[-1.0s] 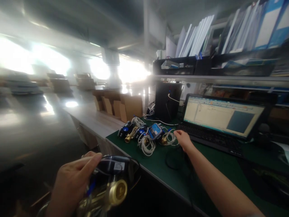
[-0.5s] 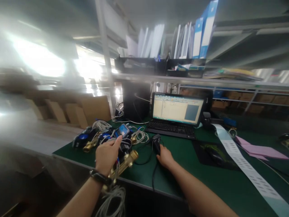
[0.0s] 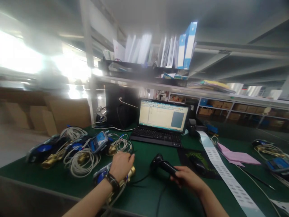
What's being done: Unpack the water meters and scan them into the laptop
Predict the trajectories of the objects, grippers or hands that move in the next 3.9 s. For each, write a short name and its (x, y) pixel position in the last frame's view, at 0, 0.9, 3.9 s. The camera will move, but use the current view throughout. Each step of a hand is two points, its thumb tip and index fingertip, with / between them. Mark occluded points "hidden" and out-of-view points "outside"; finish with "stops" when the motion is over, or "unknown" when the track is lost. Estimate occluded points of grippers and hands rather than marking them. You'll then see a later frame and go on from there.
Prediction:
blue and brass water meter with cable: (113, 174) (115, 178) (120, 174)
black handheld barcode scanner: (165, 166) (152, 180) outside
left hand: (134, 154)/(129, 164) (108, 179)/(93, 175) (92, 213)/outside
right hand: (176, 175)/(170, 172) (161, 196)/(157, 178) (197, 169)/(194, 163)

